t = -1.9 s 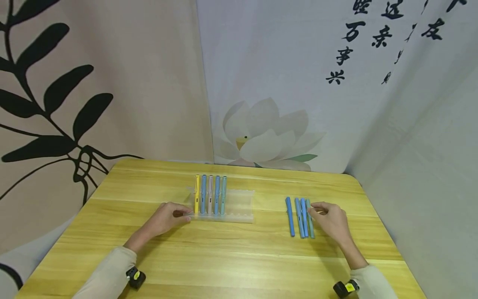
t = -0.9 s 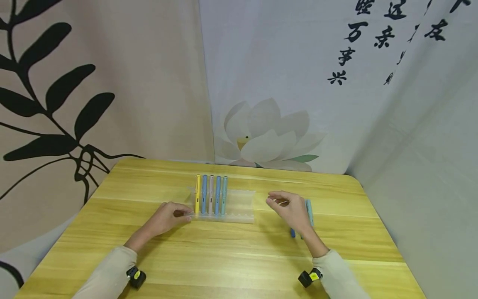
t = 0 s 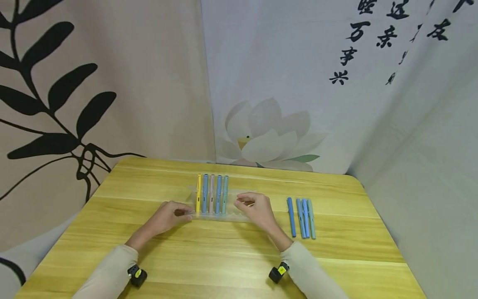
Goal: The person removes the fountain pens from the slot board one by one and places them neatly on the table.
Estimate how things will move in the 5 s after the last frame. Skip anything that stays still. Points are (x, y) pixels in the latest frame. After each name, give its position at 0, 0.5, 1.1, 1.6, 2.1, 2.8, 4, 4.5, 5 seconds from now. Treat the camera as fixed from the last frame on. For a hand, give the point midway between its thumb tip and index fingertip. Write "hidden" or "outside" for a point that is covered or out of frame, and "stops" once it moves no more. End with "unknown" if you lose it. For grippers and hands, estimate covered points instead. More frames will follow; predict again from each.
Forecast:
teal green fountain pen: (226, 195) (226, 195) (225, 195) (226, 194) (229, 188) (241, 191) (286, 197) (302, 201) (313, 208)
right hand: (231, 199) (223, 199) (219, 201) (220, 199) (223, 192) (235, 194) (280, 200) (296, 203) (307, 210)

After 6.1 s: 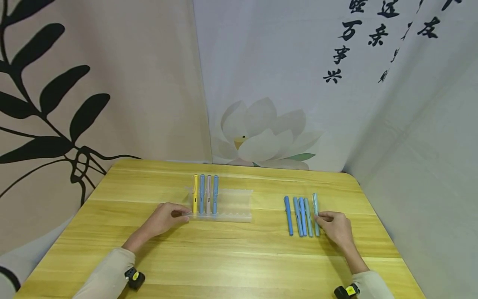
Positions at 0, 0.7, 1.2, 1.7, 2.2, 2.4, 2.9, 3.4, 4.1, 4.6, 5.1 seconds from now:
right hand: (311, 216) (309, 217) (309, 217) (309, 210) (296, 201) (288, 198) (264, 195) (240, 197) (221, 199) (214, 199) (212, 199)

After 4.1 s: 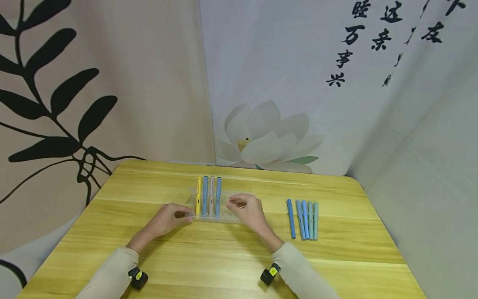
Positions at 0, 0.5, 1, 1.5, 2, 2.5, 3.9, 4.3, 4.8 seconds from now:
blue fountain pen: (218, 197) (218, 197) (218, 197) (218, 197) (218, 195) (225, 191) (268, 191) (282, 193) (300, 198)
right hand: (224, 201) (216, 200) (214, 200) (214, 201) (214, 198) (221, 194) (263, 195) (277, 197) (295, 201)

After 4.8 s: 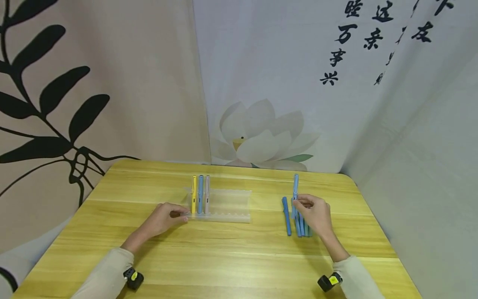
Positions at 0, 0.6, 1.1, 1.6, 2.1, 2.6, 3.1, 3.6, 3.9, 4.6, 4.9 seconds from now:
blue fountain pen: (295, 196) (310, 201) (318, 209) (320, 216) (319, 218) stops
right hand: (290, 199) (305, 203) (313, 210) (316, 217) (316, 219) (316, 219) (311, 207) (286, 198) (271, 196) (239, 198) (226, 199)

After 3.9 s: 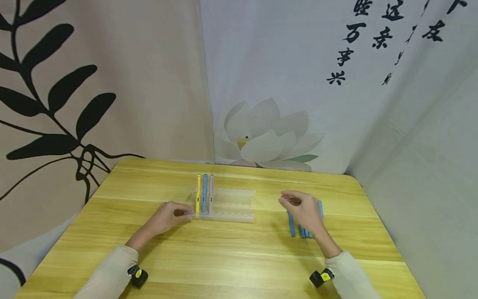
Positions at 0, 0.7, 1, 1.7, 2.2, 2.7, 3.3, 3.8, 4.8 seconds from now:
pale pink fountain pen: (211, 194) (211, 194) (211, 194) (211, 194) (211, 195) (211, 194) (212, 190) (221, 186) (258, 186)
right hand: (275, 196) (243, 198) (230, 198) (213, 200) (207, 200) (205, 203) (207, 197) (215, 192) (252, 192)

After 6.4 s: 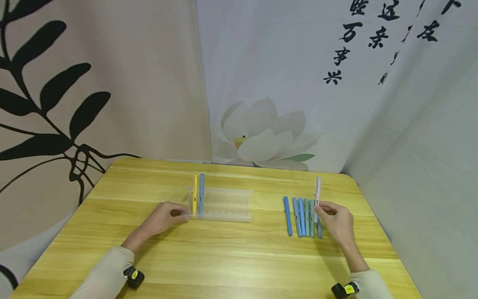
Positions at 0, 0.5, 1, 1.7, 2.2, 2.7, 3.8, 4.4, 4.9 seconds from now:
pale pink fountain pen: (317, 199) (327, 206) (328, 213) (326, 218) stops
right hand: (312, 205) (322, 211) (325, 217) (323, 221) (323, 221) (322, 213) (280, 195) (259, 197) (243, 198)

